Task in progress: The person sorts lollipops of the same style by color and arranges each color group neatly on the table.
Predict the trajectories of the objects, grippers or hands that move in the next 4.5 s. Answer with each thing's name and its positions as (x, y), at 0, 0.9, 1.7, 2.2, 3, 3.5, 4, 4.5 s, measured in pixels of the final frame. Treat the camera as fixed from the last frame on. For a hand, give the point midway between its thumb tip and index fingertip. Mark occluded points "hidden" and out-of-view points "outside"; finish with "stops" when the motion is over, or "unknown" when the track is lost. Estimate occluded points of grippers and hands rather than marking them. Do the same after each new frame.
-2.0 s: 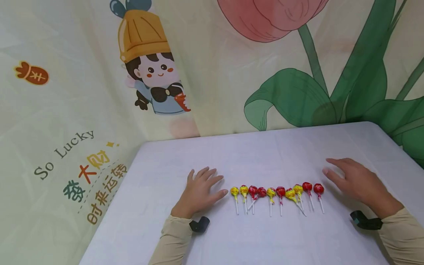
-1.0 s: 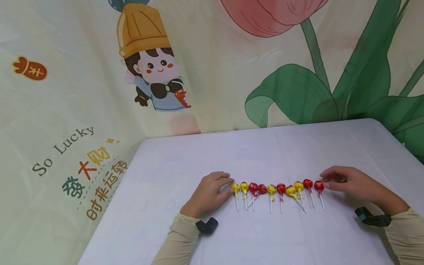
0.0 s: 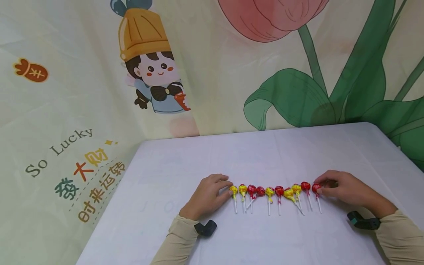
red lollipop: (317, 193) (318, 193) (319, 186) (317, 180) (305, 163) (299, 159) (296, 154) (290, 151)
right hand: (300, 187) (301, 187) (302, 181) (300, 174) (289, 159) (283, 154) (280, 149) (274, 146)

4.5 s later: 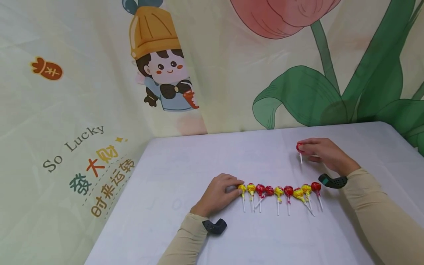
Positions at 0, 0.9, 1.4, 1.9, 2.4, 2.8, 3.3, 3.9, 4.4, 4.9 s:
red lollipop: (300, 150) (289, 146) (284, 147) (279, 146) (275, 146) (274, 146) stops
right hand: (284, 146) (275, 142) (270, 143) (264, 142) (261, 143) stops

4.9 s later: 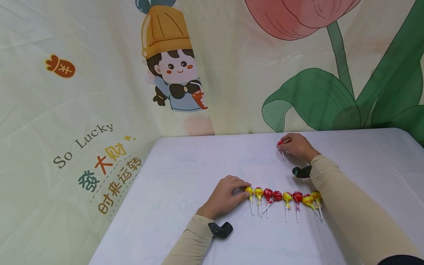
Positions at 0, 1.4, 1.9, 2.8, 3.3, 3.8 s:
right hand: (267, 144) (288, 146) (295, 156) (303, 169) (306, 175) (309, 178)

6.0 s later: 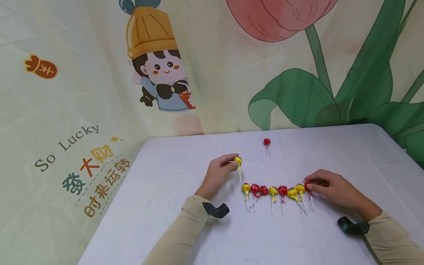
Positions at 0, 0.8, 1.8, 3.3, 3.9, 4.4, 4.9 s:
yellow lollipop: (239, 164) (251, 156) (263, 156) (269, 159) stops
left hand: (227, 158) (240, 149) (251, 150) (257, 154) stops

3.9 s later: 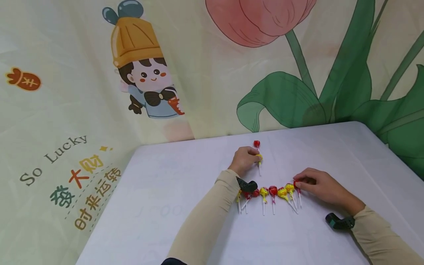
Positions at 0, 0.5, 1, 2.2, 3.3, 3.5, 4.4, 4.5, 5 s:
left hand: (249, 156) (249, 156) (249, 156) (247, 155) (237, 161) (236, 165) (228, 173) (227, 174) (227, 182)

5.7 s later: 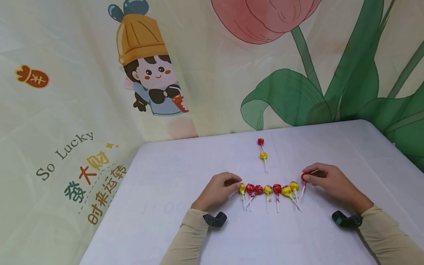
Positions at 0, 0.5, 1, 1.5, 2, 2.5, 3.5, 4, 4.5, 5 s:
red lollipop: (305, 181) (306, 179) (307, 178) (304, 176) (297, 169) (291, 162) (283, 152) (280, 150) (275, 149) (274, 148)
right hand: (289, 174) (290, 172) (290, 171) (288, 170) (280, 163) (275, 155) (268, 146) (265, 145) (261, 144) (260, 143)

